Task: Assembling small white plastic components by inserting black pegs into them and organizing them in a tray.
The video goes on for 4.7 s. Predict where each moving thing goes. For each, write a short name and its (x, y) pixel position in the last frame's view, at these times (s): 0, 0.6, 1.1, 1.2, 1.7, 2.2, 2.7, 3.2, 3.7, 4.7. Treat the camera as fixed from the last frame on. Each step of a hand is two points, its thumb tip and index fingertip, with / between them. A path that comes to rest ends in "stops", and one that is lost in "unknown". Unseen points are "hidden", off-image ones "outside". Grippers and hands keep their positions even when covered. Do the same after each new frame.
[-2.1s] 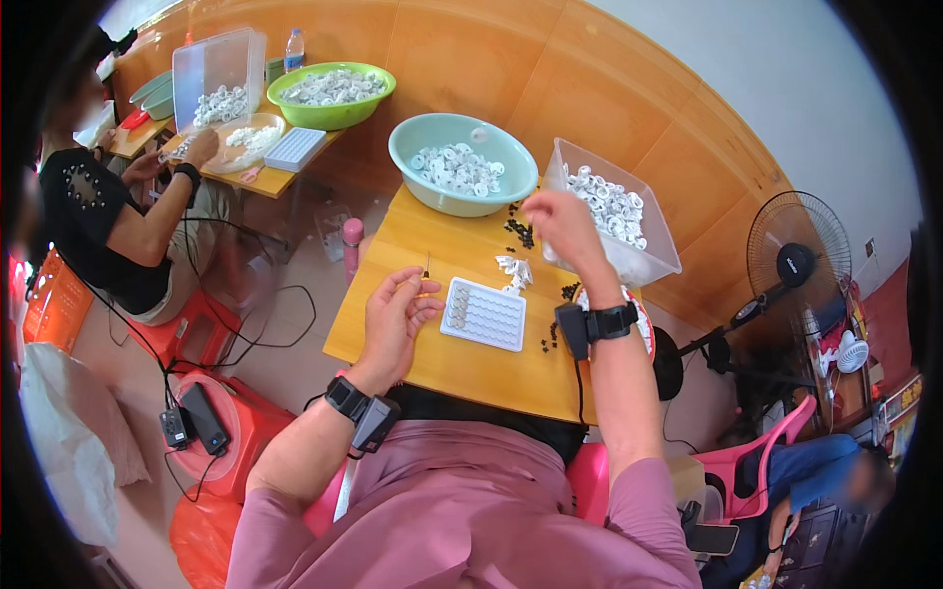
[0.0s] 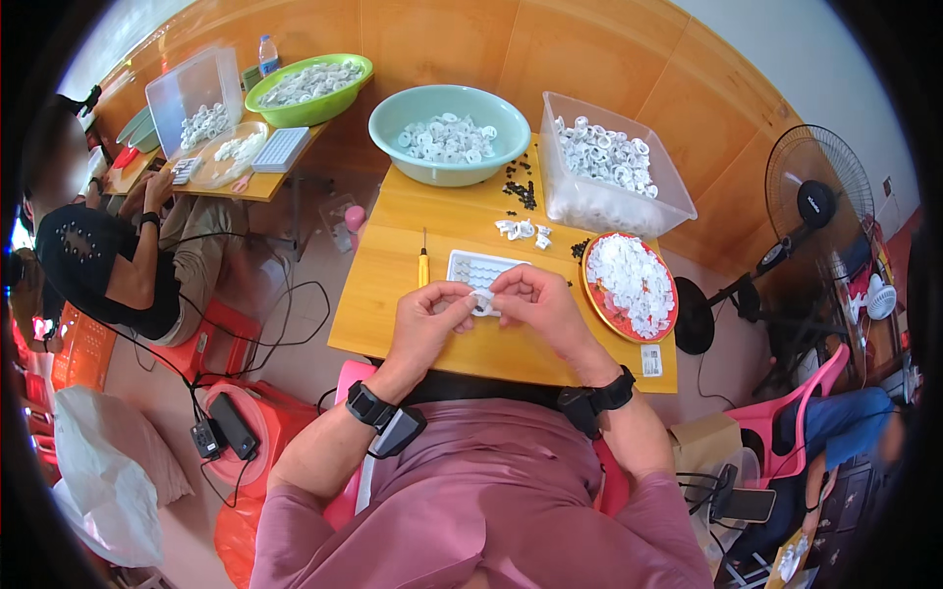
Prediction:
round white plastic housing: (482, 302) (477, 291) (416, 254) (422, 257) (454, 276) (462, 284) (479, 297) (477, 299) (461, 275) (466, 286)
left hand: (470, 298)/(473, 293) (463, 296)/(475, 275) (405, 259)/(409, 242) (411, 262)/(416, 245) (442, 278)/(454, 258) (448, 283)/(464, 268) (466, 296)/(481, 283) (465, 295)/(480, 283) (442, 275)/(455, 262) (452, 287)/(466, 274)
right hand: (498, 297)/(495, 294) (493, 294)/(489, 296) (466, 342)/(469, 304) (473, 337)/(478, 305) (499, 294)/(500, 294) (503, 298)/(503, 298) (495, 302)/(495, 299) (494, 303)/(492, 299) (497, 293)/(495, 294) (492, 291)/(495, 287)

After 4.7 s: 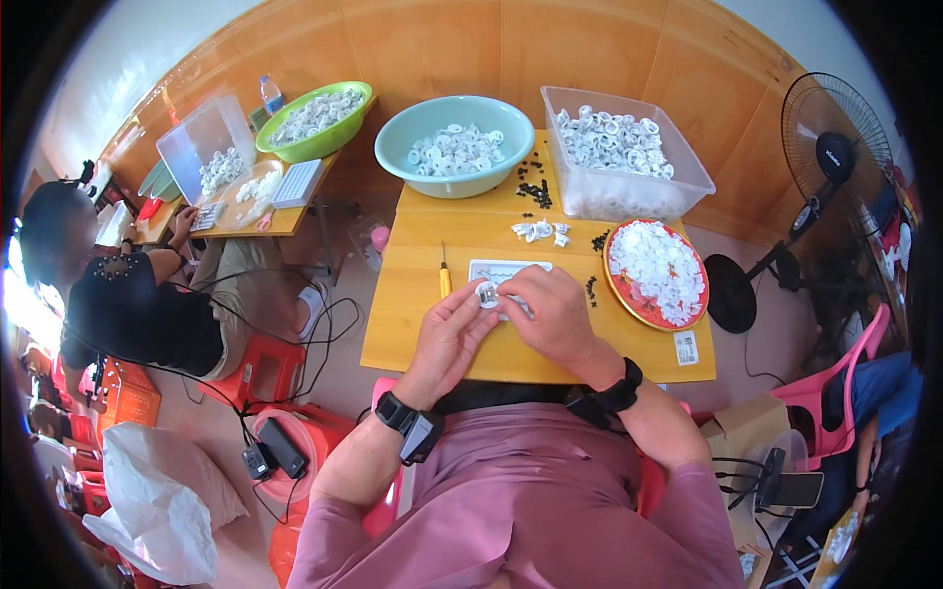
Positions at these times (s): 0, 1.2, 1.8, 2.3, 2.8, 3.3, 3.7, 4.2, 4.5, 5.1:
round white plastic housing: (486, 294) (496, 307) (496, 312) (485, 315) (476, 305) (492, 304) (494, 299) (501, 306) stops
small white plastic cover: hidden hidden hidden hidden hidden hidden (624, 246) (508, 304) stops
left hand: (473, 297)/(487, 282) (488, 306)/(501, 293) (488, 309)/(499, 296) (487, 311)/(492, 305) (465, 298)/(482, 290) (472, 301)/(486, 291) (476, 298)/(493, 284) (487, 302)/(504, 291) stops
right hand: (511, 297)/(514, 292) (509, 304)/(511, 299) (507, 303)/(512, 299) (648, 262)/(644, 255) (640, 266)/(634, 261) (644, 271)/(644, 265) (621, 254)/(620, 248) (510, 305)/(511, 299) stops

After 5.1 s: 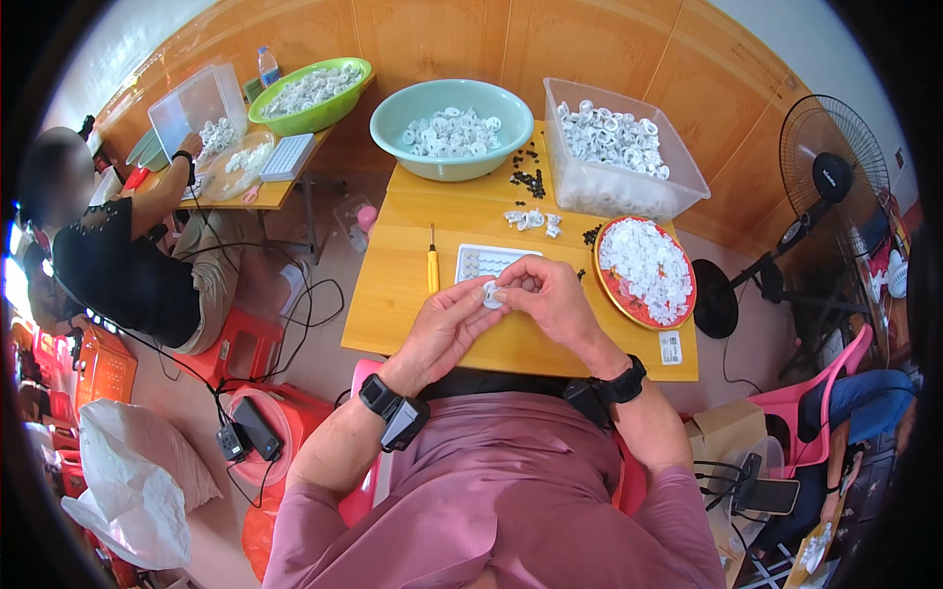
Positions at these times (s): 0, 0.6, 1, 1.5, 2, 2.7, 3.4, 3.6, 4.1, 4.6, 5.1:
round white plastic housing: (492, 294) (493, 294) (492, 296) (488, 300) (487, 304) (499, 298) (492, 294) (490, 289) (481, 283) (496, 297) (469, 115)
right hand: (501, 293)/(502, 288) (506, 294)/(508, 287) (504, 297)/(506, 293) (502, 295)/(502, 286) (496, 301)/(497, 296) (505, 303)/(503, 285) (503, 307)/(500, 288) (501, 304)/(502, 283) (499, 306)/(499, 291) (502, 306)/(500, 290) (529, 154)/(524, 149)

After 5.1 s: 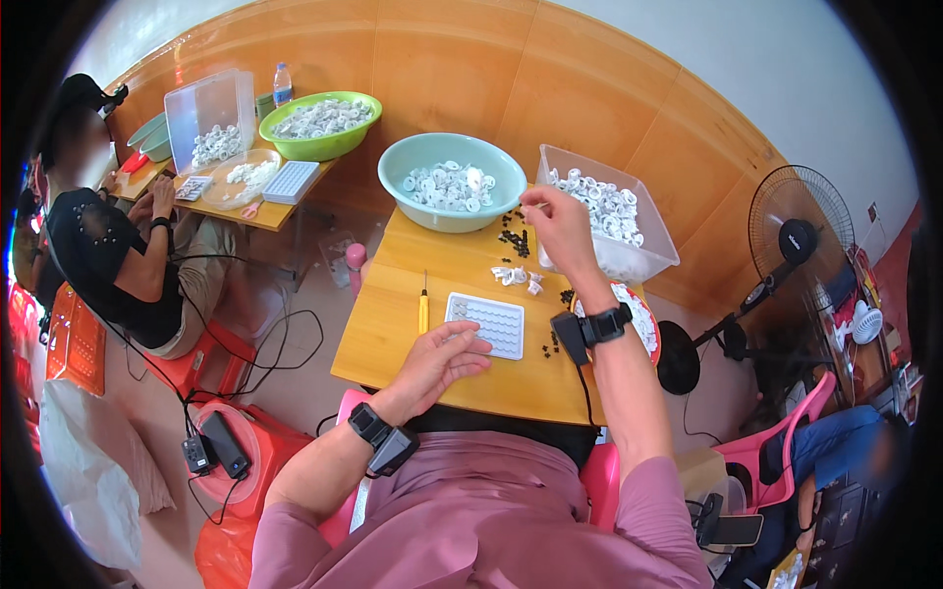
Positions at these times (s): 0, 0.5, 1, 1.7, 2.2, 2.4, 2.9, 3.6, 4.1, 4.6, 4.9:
round white plastic housing: (501, 274) (493, 267) (473, 325) (483, 336) (424, 299) (427, 300) (434, 307) (471, 329) (475, 334) (473, 333) (448, 313)
left hand: (467, 333)/(478, 330) (455, 328)/(468, 325) (460, 325)/(474, 316) (469, 334)/(482, 325) (410, 298)/(420, 287) (411, 300)/(422, 287) (420, 305)/(430, 293) (454, 324)/(473, 316) (461, 329)/(478, 321) (459, 328)/(476, 320) (433, 310)/(449, 302)
right hand: (523, 218)/(519, 213) (500, 268)/(500, 264) (491, 338)/(486, 327) (495, 330)/(492, 337) (501, 330)/(495, 311) (473, 356)/(462, 328) (489, 355)/(484, 337) (502, 326)/(499, 323) (488, 337)/(491, 338) (488, 344)/(486, 334) (499, 326)/(496, 314)

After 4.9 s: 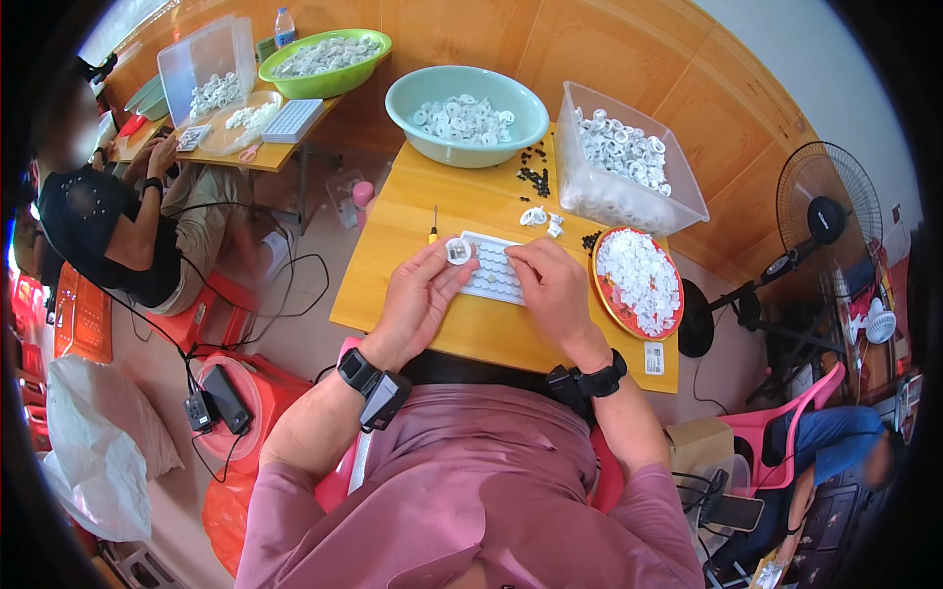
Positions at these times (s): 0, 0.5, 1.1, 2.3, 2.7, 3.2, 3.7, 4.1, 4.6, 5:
round white plastic housing: (458, 252) (471, 264) (480, 272) (482, 282) (479, 279) (479, 284) (488, 280) (489, 286) (471, 265) (470, 269)
left hand: (442, 249)/(461, 241) (454, 258)/(473, 252) (467, 265)/(486, 260) (470, 276)/(486, 269) (481, 282)/(486, 271) (482, 285)/(485, 276) (474, 271)/(494, 269) (476, 275)/(495, 272) (455, 260)/(472, 253) (455, 261)/(470, 254)
right hand: (515, 268)/(512, 255) (503, 273)/(501, 270) (500, 277)/(502, 278) (494, 279)/(497, 277) (489, 278)/(490, 277) (492, 285)/(496, 281) (501, 279)/(505, 274) (496, 287)/(501, 277) (586, 235)/(585, 232) (633, 269)/(626, 259)

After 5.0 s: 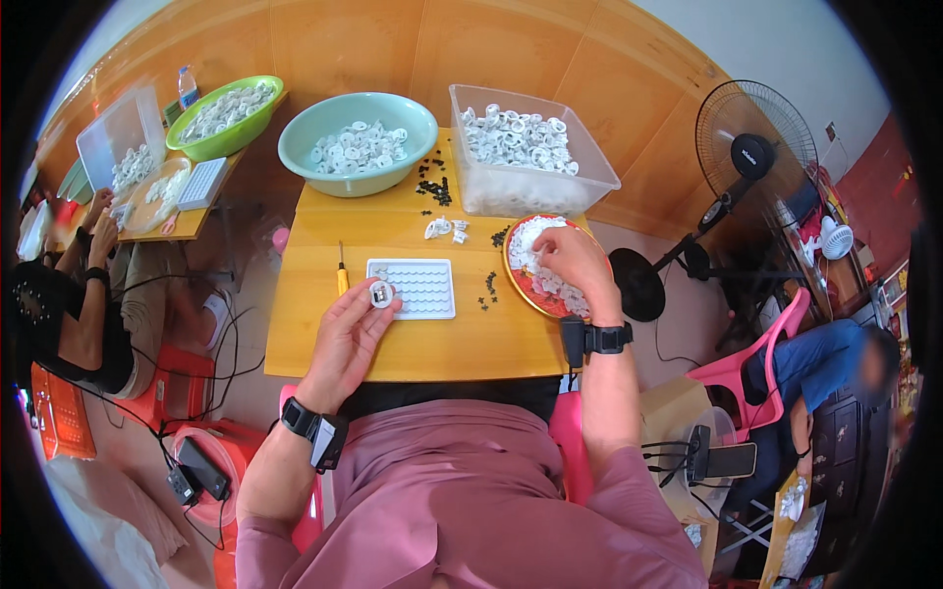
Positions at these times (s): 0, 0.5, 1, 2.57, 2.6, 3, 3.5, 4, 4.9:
round white plastic housing: (382, 294) (383, 294) (403, 303) (405, 309) (407, 308) (411, 311) (411, 318) (387, 297) (386, 295)
small white plastic cover: hidden (526, 258) (422, 294) (407, 308) (408, 307) hidden hidden hidden hidden
left hand: (365, 291)/(380, 280) (364, 291)/(380, 280) (382, 299)/(401, 289) (393, 303)/(403, 296) (392, 302)/(404, 296) (391, 304)/(406, 293) (398, 313)/(413, 297) (394, 310)/(386, 280) (385, 300)/(386, 282)
right hand: (552, 254)/(544, 246) (536, 261)/(536, 256) (431, 289)/(431, 283) (414, 305)/(415, 297) (415, 306)/(416, 297) (418, 316)/(412, 297) (417, 323)/(410, 304) (413, 321)/(403, 285) (408, 321)/(396, 312)

